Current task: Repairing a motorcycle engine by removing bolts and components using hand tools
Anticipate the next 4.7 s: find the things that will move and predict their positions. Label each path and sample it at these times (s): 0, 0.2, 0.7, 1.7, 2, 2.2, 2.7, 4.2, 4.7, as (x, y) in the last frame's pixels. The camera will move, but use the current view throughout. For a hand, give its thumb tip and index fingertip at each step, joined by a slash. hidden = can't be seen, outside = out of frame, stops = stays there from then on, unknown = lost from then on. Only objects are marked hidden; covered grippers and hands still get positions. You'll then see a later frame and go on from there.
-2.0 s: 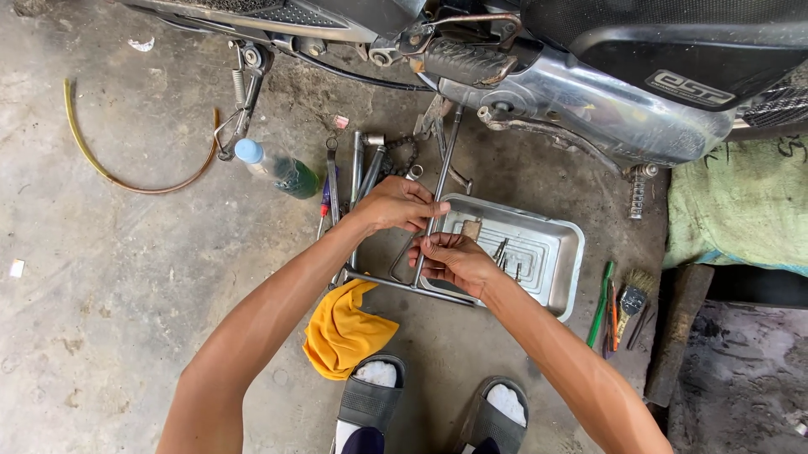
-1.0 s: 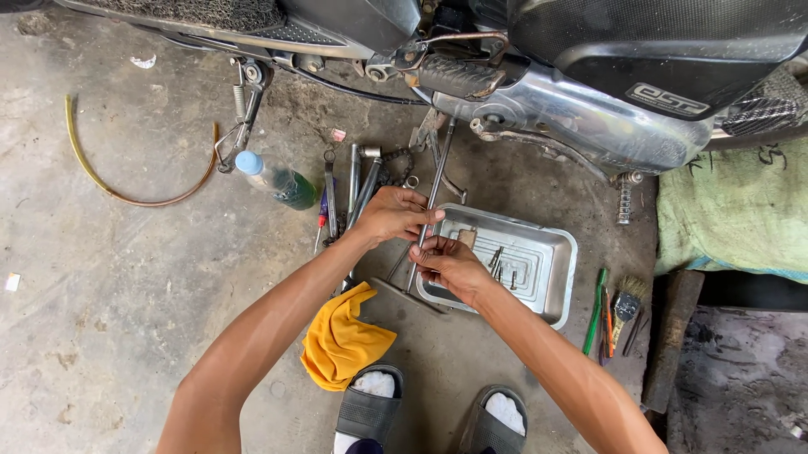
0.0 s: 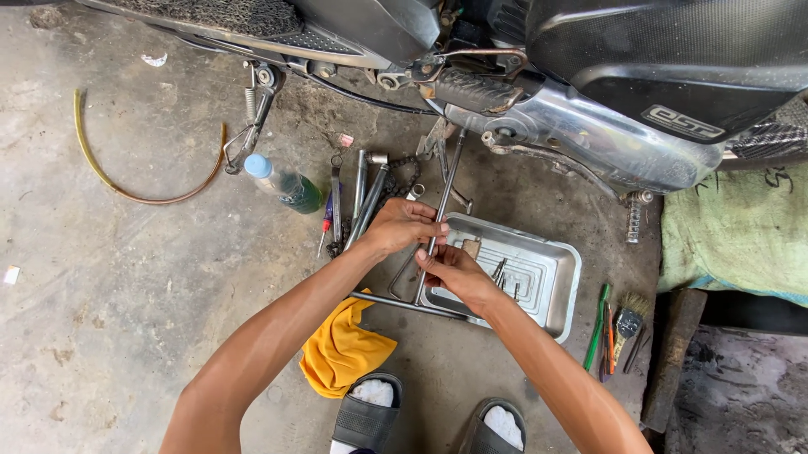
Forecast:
left hand: (450, 229)/(443, 220) (439, 225)/(443, 218) (443, 224)/(430, 216) (444, 233)/(431, 217) (437, 225)/(443, 213) (431, 221)/(444, 209) (445, 224)/(442, 220) (452, 223)/(442, 216) (443, 216)/(441, 213)
right hand: (422, 252)/(423, 262) (426, 255)/(408, 256) (420, 259)/(425, 269) (412, 260)/(420, 269) (416, 263)/(397, 263) (413, 267)/(404, 269) (413, 260)/(405, 266) (418, 260)/(420, 262) (426, 251)/(403, 249)

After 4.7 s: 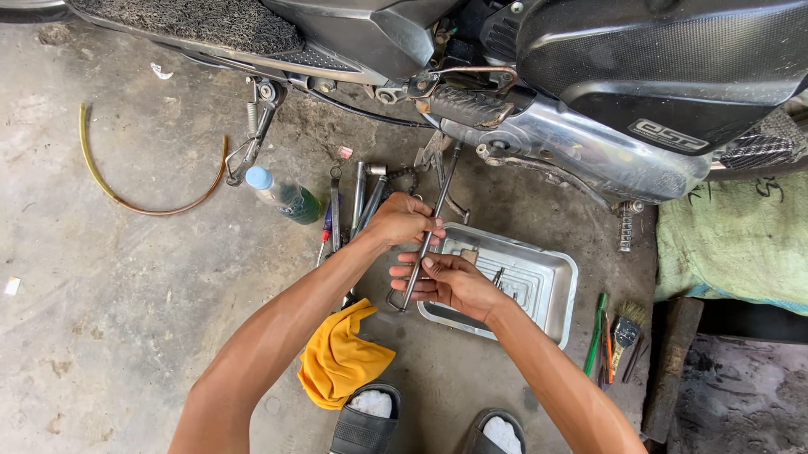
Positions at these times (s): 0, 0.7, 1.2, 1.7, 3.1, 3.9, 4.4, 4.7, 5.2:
left hand: (441, 225)/(439, 221) (439, 228)/(447, 223) (431, 225)/(428, 228) (439, 228)/(438, 228) (441, 232)/(429, 234) (447, 243)/(437, 237) (429, 230)/(441, 227) (437, 218)/(429, 223) (434, 235)/(440, 230)
right hand: (424, 258)/(402, 257) (418, 255)/(396, 259) (417, 260)/(409, 266) (419, 250)/(401, 261) (409, 262)/(418, 272) (412, 265)/(420, 276) (412, 261)/(398, 267) (411, 265)/(416, 278) (419, 255)/(402, 258)

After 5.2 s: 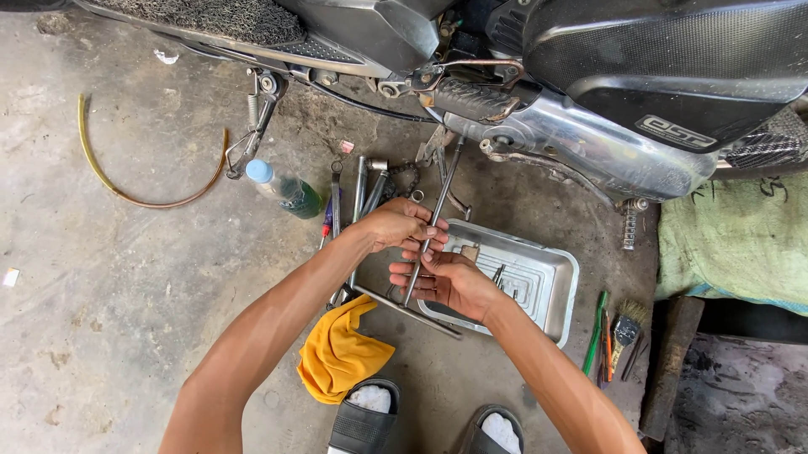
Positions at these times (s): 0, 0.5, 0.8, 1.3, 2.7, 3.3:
right hand: (422, 251)/(405, 255) (423, 260)/(422, 268) (426, 248)/(406, 258) (427, 254)/(419, 264) (421, 265)/(411, 270) (420, 249)/(403, 261)

